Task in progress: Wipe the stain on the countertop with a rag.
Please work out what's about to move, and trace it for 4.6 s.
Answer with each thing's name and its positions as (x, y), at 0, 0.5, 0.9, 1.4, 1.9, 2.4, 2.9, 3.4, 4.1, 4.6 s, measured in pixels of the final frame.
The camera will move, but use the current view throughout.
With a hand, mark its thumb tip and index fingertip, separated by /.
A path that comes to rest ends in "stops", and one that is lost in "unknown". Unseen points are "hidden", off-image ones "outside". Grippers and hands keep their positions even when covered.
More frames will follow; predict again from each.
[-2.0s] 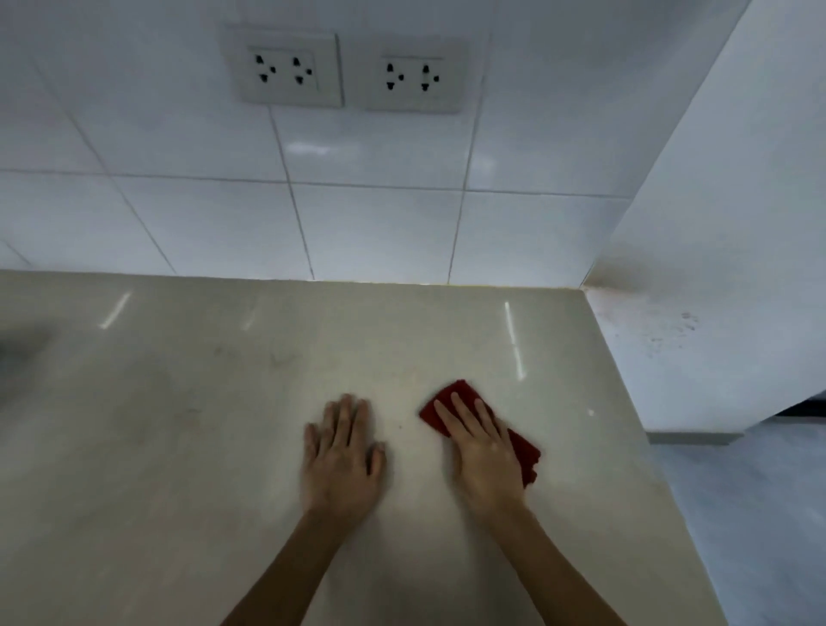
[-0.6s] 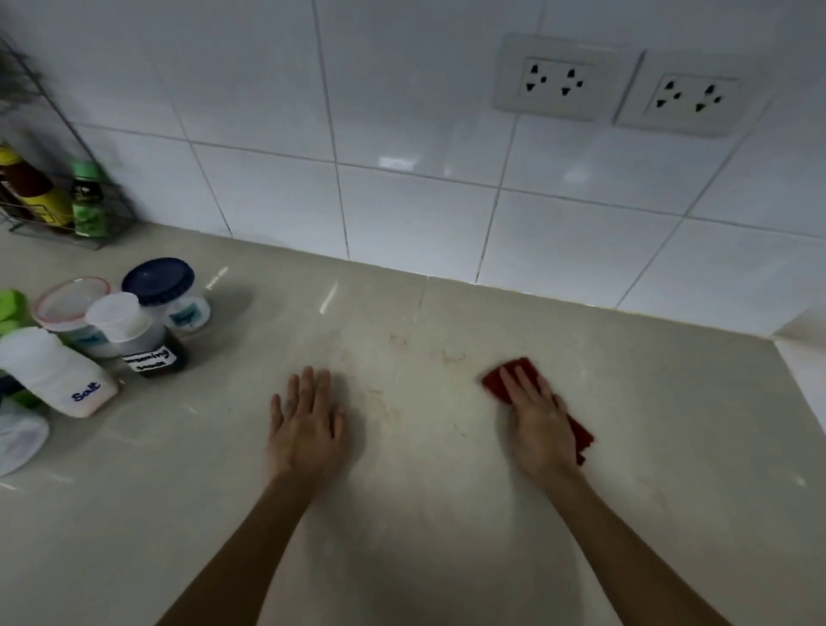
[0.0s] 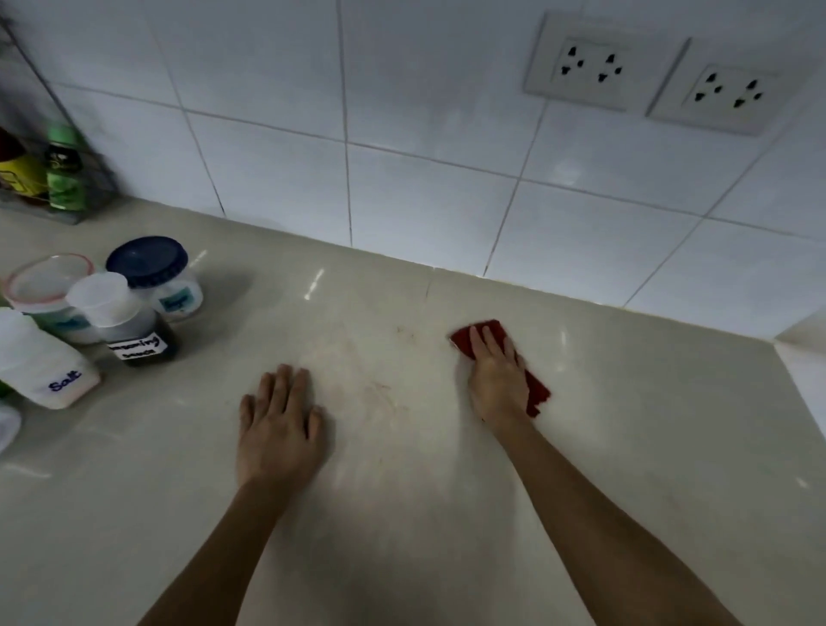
dark red rag: (499, 367) (465, 363) (365, 371) (338, 358) (371, 381) (414, 465) outside outside outside outside
left hand: (316, 406)/(298, 365) (315, 403)/(297, 364) (281, 434)/(263, 384) (221, 484)/(208, 427) (174, 549)/(171, 474) (179, 553)/(172, 482) (129, 576)/(152, 494) (111, 588)/(144, 524) (54, 587)/(84, 510) outside/(221, 560)
right hand: (482, 364)/(478, 324) (452, 366)/(440, 324) (354, 382)/(322, 350) (325, 368)/(300, 334) (353, 386)/(333, 346) (406, 481)/(361, 441) outside outside outside/(94, 625) outside

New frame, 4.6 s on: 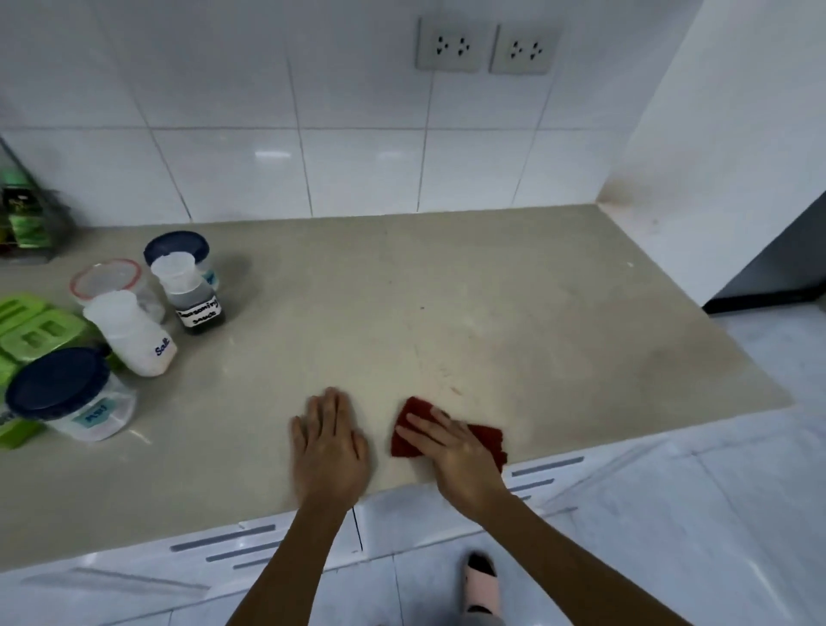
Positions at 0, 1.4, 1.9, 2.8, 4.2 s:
dark red rag: (448, 438) (465, 345) (439, 351) (457, 410) (600, 393)
left hand: (353, 435)/(339, 413) (363, 357)/(330, 336) (363, 357)/(330, 333) (354, 381)/(325, 365) (490, 359)/(454, 339)
right hand: (445, 463)/(399, 433) (442, 339)/(432, 327) (417, 360)/(400, 349) (433, 427)/(413, 428) (584, 395)/(560, 397)

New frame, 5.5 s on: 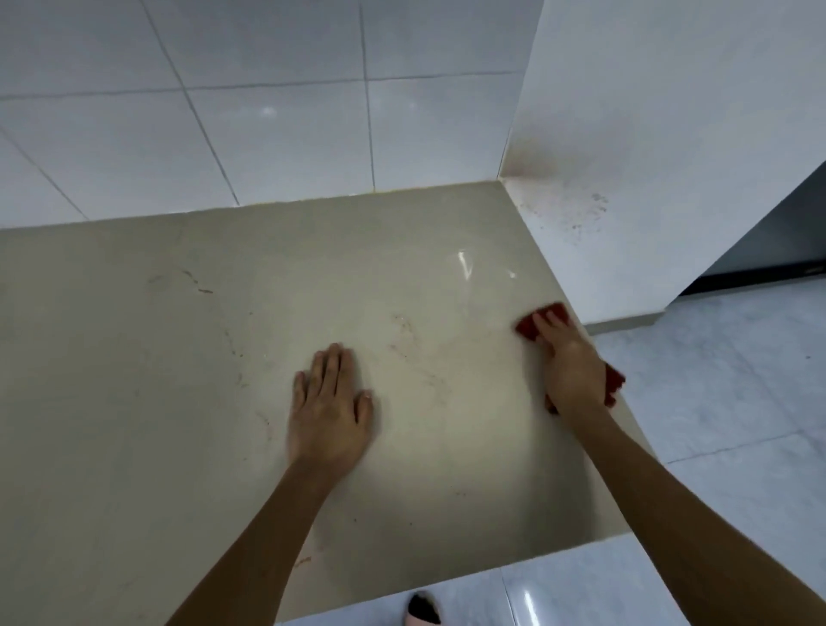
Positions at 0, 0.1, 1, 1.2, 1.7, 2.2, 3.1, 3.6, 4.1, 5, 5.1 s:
dark red rag: (569, 356) (541, 320) (558, 313) (512, 295) (419, 477) (282, 542) (264, 455) (243, 371) (214, 258) (220, 462) (221, 488)
left hand: (364, 391)/(342, 346) (365, 391)/(343, 344) (323, 397)/(303, 355) (322, 398)/(303, 355) (182, 441)/(174, 395) (130, 460)/(158, 411) (58, 452)/(68, 402) (64, 422)/(42, 386) (62, 413)/(29, 377) (68, 509)/(72, 462) (69, 523)/(78, 474)
right hand: (550, 341)/(536, 314) (524, 303)/(515, 282) (545, 297)/(535, 276) (497, 280)/(484, 261) (400, 482)/(365, 466) (262, 555)/(231, 505) (254, 463)/(214, 428) (229, 375)/(196, 350) (195, 258)/(172, 240) (203, 474)/(160, 466) (205, 503)/(157, 491)

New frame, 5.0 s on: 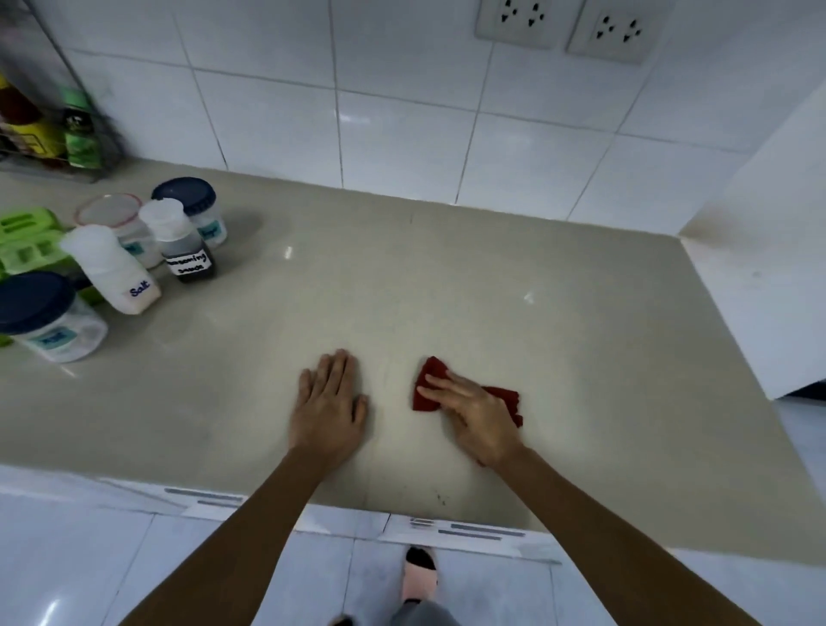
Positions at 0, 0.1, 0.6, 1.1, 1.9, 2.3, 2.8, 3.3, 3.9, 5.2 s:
dark red rag: (466, 399) (468, 420) (473, 509) (436, 534) (675, 565) (711, 559) (734, 546) (720, 541) (503, 520) (381, 363)
left hand: (363, 396)/(349, 365) (363, 407)/(351, 375) (360, 415)/(351, 374) (359, 415)/(350, 370) (461, 444)/(450, 399) (528, 449)/(500, 401) (531, 450)/(505, 402) (399, 425)/(397, 384) (284, 409)/(295, 367) (209, 396)/(215, 358)
right hand: (450, 404)/(421, 388) (450, 426)/(421, 405) (461, 500)/(421, 482) (427, 524)/(385, 518) (640, 543)/(613, 524) (668, 542)/(634, 524) (685, 533)/(657, 496) (679, 524)/(665, 479) (498, 515)/(479, 462) (386, 351)/(374, 319)

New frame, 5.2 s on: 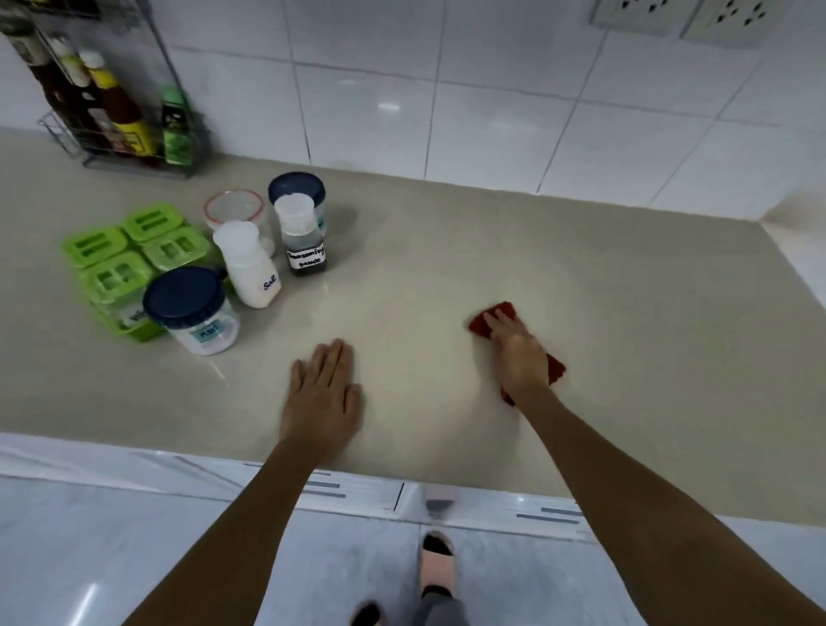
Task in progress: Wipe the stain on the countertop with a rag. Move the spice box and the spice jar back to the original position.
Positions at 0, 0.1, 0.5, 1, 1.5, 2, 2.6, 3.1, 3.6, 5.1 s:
dark red rag: (516, 350) (509, 341) (449, 434) (569, 503) (709, 473) (795, 431) (813, 438) (749, 409) hidden hidden
left hand: (354, 385)/(345, 349) (353, 383)/(344, 345) (354, 386)/(343, 347) (452, 424)/(438, 383) (527, 427)/(508, 378) (631, 406)/(594, 371) (633, 402)/(597, 359) (373, 371)/(350, 339) (109, 314)/(107, 295) (69, 255)/(54, 272)
right hand: (506, 339)/(489, 309) (497, 334)/(481, 305) (433, 458)/(398, 424) (547, 505)/(522, 454) (682, 456)/(657, 408) (761, 417)/(725, 379) (723, 403)/(707, 372) (461, 347)/(450, 317) (238, 255)/(232, 252) (110, 219)/(166, 213)

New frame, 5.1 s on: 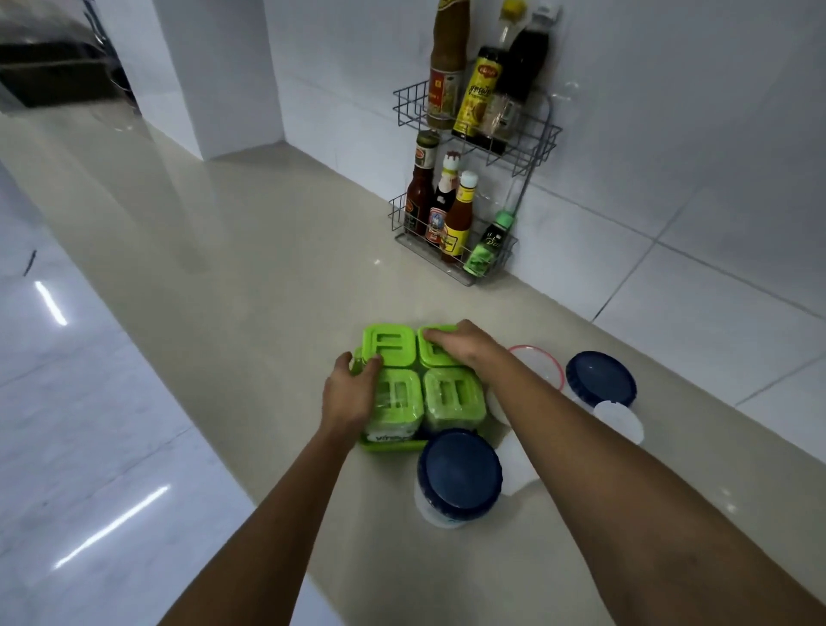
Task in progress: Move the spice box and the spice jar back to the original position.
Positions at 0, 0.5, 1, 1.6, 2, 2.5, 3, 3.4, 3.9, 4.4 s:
green four-compartment spice box: (418, 383) (414, 337) (729, 333) outside (815, 477) (825, 485) stops
large jar with navy lid: (457, 480) (457, 480) (457, 480) (457, 480) (457, 480) (457, 480) (457, 480) (460, 476) (426, 439) (661, 331)
clear jar with red-rimmed lid: (529, 374) (529, 374) (529, 374) (529, 374) (529, 374) (529, 374) (529, 374) (523, 377) (522, 366) (817, 339)
left hand: (375, 354)/(350, 351) (371, 303)/(371, 307) (679, 271)/(678, 286) (793, 422)/(805, 426) (784, 424)/(777, 424) (749, 424)/(750, 396) (489, 382)/(482, 336) (507, 517)/(461, 407) (444, 469)/(448, 384) (713, 344)/(687, 258)
right hand: (418, 329)/(454, 331) (440, 292)/(453, 308) (810, 287)/(799, 313) outside outside outside (614, 377)/(599, 350) (528, 385)/(515, 340) (516, 384)/(508, 330) outside

